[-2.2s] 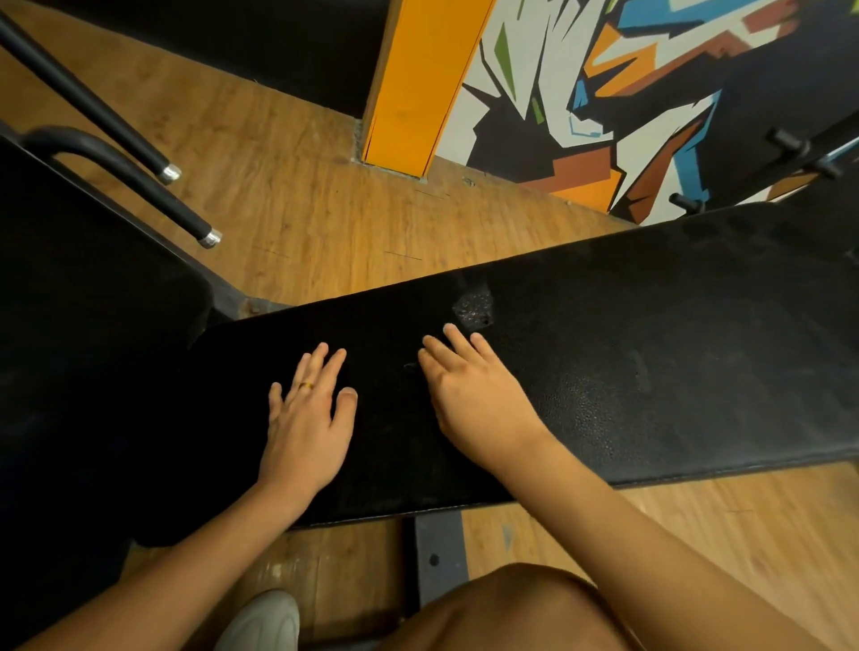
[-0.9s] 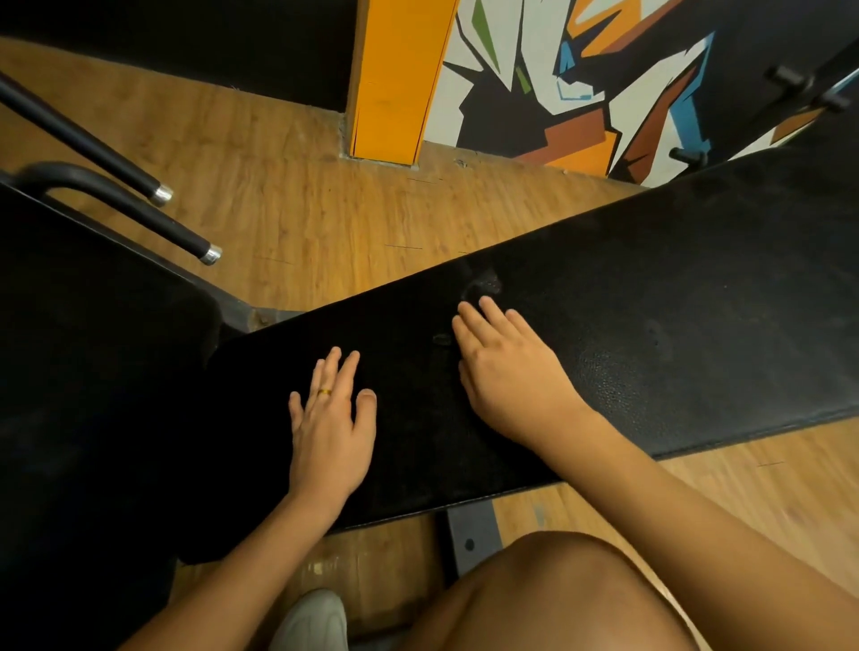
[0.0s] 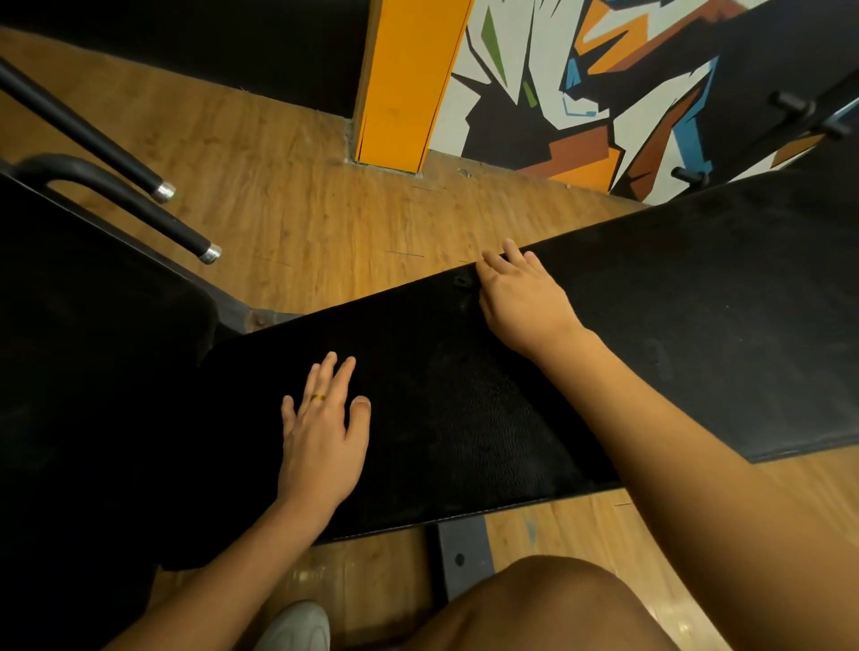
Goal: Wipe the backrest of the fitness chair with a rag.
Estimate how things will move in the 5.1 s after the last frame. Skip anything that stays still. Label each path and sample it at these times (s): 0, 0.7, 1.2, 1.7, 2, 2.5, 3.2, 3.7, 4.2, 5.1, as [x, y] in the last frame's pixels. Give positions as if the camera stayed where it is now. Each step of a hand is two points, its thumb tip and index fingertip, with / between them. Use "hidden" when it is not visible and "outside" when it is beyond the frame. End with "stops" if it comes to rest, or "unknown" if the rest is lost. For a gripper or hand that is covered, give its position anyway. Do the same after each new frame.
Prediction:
small dark blue-grey rag: [481, 282] [467, 278] [458, 275] [529, 266] [505, 333] [796, 302] [709, 232] [738, 180] [742, 176] [721, 385]
left hand: [358, 392]/[349, 354] [358, 393]/[349, 354] [357, 394]/[348, 356] [358, 392]/[349, 354] [354, 396]/[343, 358] [564, 345]/[549, 294] stops
right hand: [482, 289]/[487, 265] [445, 309]/[447, 288] [462, 289]/[463, 270] [525, 276]/[528, 257] [516, 339]/[501, 297] [801, 312]/[805, 275] [690, 245]/[696, 232] [746, 189]/[758, 175] [746, 188]/[752, 171] [739, 409]/[733, 361]

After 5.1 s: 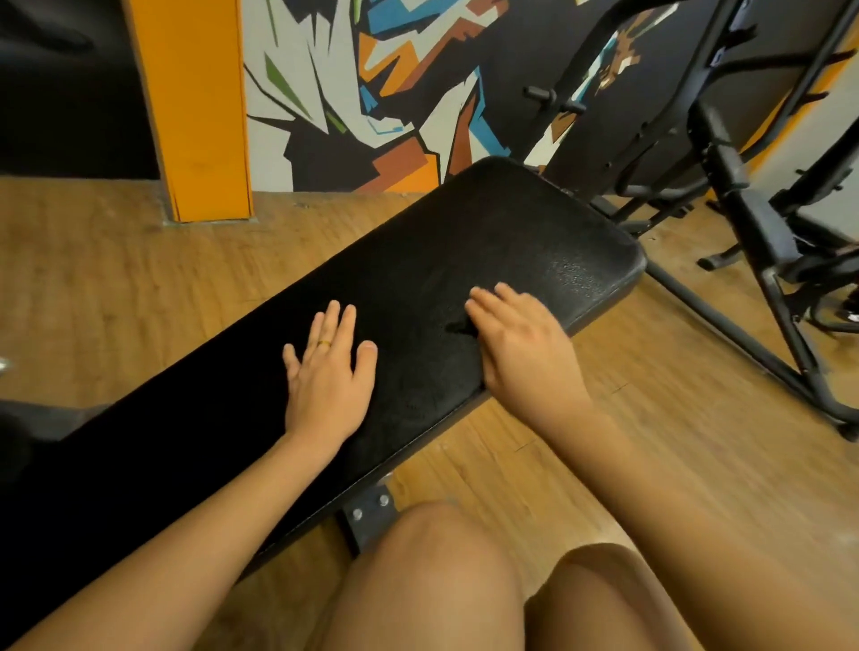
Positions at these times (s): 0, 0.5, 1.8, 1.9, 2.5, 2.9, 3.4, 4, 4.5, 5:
small dark blue-grey rag: [474, 329] [444, 346] [391, 320] [378, 305] [305, 369] [123, 539] [191, 478] [123, 510] [54, 482] [156, 431]
left hand: [365, 339]/[345, 304] [362, 341]/[343, 308] [399, 309]/[381, 284] [383, 305]/[370, 280] [314, 373]/[303, 339] [139, 535]/[126, 499] [207, 480]/[196, 441] [136, 513]/[124, 475] [65, 490]/[56, 464] [163, 424]/[153, 404]
right hand: [488, 342]/[477, 308] [455, 364]/[442, 325] [454, 292]/[454, 261] [454, 292]/[453, 259] [417, 307]/[420, 267] [340, 379]/[345, 340] stops

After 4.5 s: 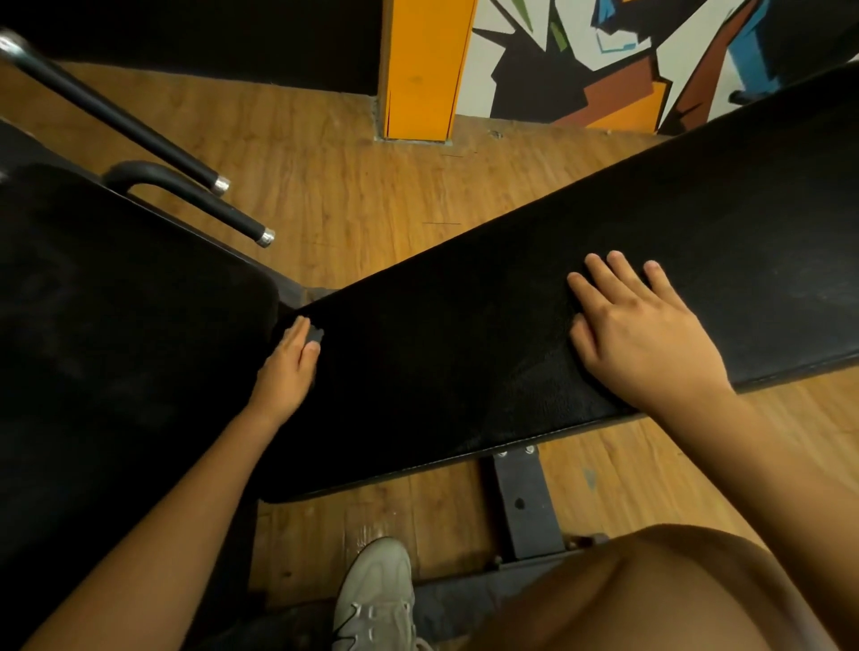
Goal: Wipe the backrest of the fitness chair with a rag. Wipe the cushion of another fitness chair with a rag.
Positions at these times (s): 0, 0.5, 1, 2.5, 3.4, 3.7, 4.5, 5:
small dark blue-grey rag: [306, 334] [382, 317] [500, 379] [493, 325] hidden hidden hidden hidden
left hand: [313, 343]/[307, 321] [391, 312]/[382, 293] [517, 389]/[510, 344] [504, 338]/[495, 298] unknown
right hand: [578, 315]/[580, 274] [576, 314]/[578, 274] [576, 315]/[577, 271] [591, 330]/[582, 288] unknown

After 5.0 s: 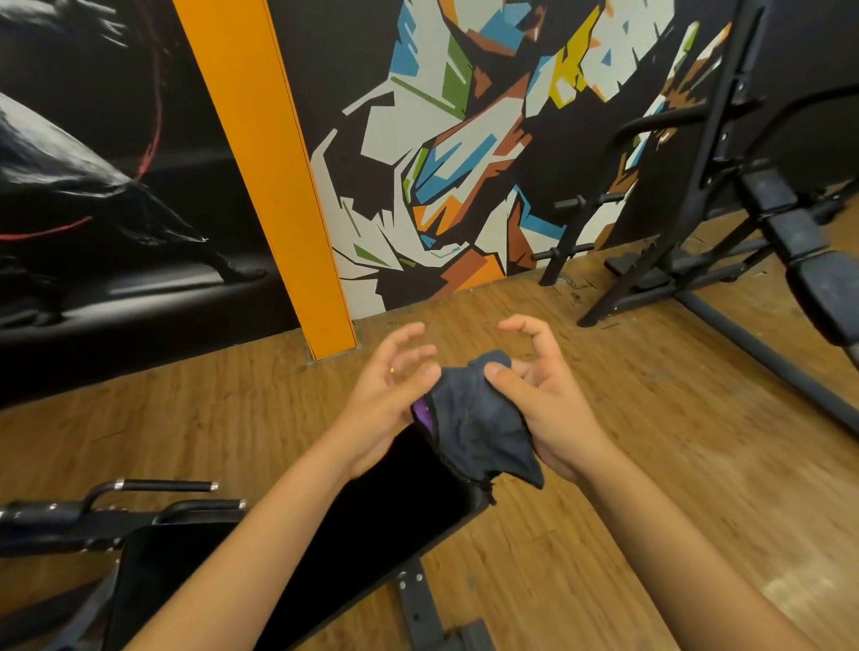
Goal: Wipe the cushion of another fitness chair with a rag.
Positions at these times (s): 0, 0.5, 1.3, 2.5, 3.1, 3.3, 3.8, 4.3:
small dark blue-grey rag: [476, 421] [508, 398] [497, 400] [517, 416] [514, 415] [512, 412] [541, 388] [645, 317]
left hand: [440, 367]/[431, 331] [476, 391]/[451, 334] [455, 382]/[468, 338] [490, 407]/[503, 386] [500, 443]/[509, 378] [476, 437]/[507, 379] [485, 418]/[548, 368] [585, 335]/[649, 304]
right hand: [486, 364]/[496, 332] [528, 376]/[530, 321] [545, 371]/[558, 299] [515, 415]/[524, 398] [531, 411]/[526, 422] [532, 412]/[524, 430] [631, 422]/[648, 368] [722, 343]/[746, 301]

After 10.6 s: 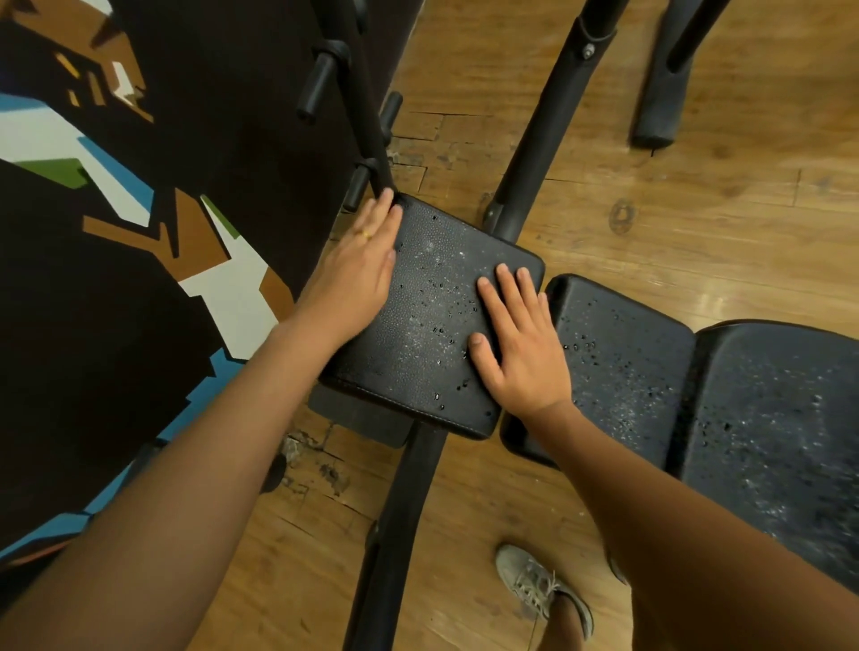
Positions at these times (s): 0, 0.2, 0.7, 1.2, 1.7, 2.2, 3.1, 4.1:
small dark blue-grey rag: hidden hidden [343, 306] [343, 365] [383, 392] [419, 415] [497, 366] hidden
left hand: [386, 254]/[393, 207] [405, 211]/[413, 164] [357, 320]/[331, 271] [376, 375]/[324, 362] [415, 386]/[365, 375] [490, 418]/[440, 398] [478, 427]/[508, 378] [532, 300]/[561, 250]
right hand: [476, 329]/[487, 278] [475, 329]/[487, 276] [481, 332]/[486, 280] [468, 289]/[455, 236] [471, 288]/[455, 237] [469, 287]/[452, 238] [593, 356]/[601, 311] [595, 355]/[604, 311]

